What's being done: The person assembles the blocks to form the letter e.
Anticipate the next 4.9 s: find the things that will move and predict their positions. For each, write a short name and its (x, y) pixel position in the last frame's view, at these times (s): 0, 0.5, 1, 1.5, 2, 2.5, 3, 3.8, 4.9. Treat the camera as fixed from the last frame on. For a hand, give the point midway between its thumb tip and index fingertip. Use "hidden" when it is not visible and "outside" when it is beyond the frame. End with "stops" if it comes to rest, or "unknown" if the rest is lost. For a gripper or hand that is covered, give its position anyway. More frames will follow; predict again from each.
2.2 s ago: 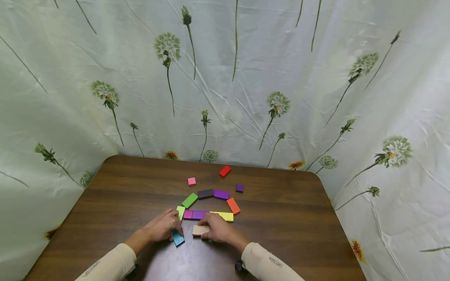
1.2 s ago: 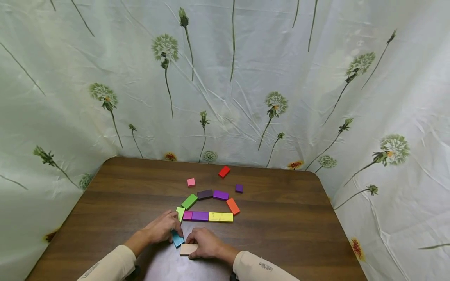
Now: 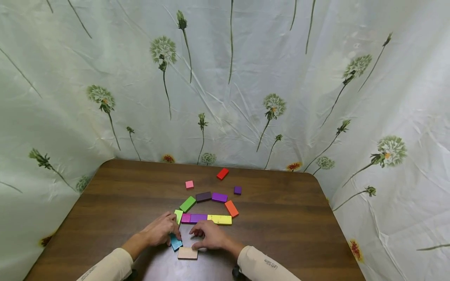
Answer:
red rectangular block: (222, 173) (222, 173) (222, 174) (221, 177) (222, 179) (225, 185) (221, 200) (215, 239) (208, 253)
right hand: (189, 242) (214, 194) (220, 180) (221, 178) (221, 181) (223, 187) (220, 203) (214, 243) (207, 259)

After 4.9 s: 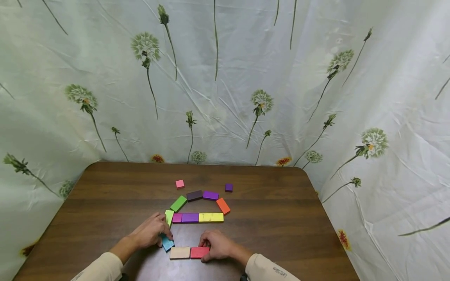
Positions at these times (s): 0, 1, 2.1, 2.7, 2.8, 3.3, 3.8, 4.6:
small purple square block: (229, 187) (229, 187) (229, 187) (229, 188) (230, 188) (231, 189) (237, 198) (228, 227)
right hand: (198, 257) (197, 253) (224, 188) (223, 190) (224, 191) (227, 192) (232, 200) (225, 232)

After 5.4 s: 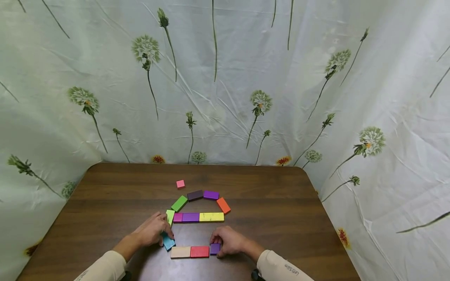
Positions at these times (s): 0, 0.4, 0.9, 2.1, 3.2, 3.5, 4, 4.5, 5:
small pink square block: (180, 184) (180, 184) (180, 184) (180, 184) (179, 184) (180, 185) (180, 186) (188, 192) (201, 206)
right hand: (212, 253) (211, 254) (211, 255) (201, 222) (174, 188) (174, 189) (174, 188) (183, 195) (198, 209)

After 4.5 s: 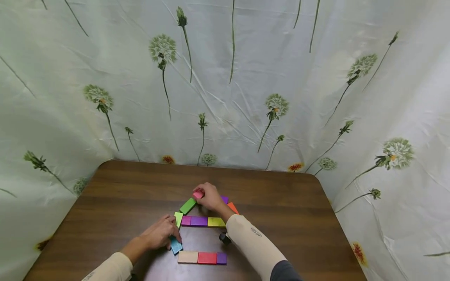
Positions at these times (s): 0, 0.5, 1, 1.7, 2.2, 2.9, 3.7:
small pink square block: (198, 195) (211, 211) (227, 225) (236, 256) (234, 259) stops
right hand: (193, 198) (207, 213) (224, 227) (234, 259) (232, 262) (229, 263) (227, 264)

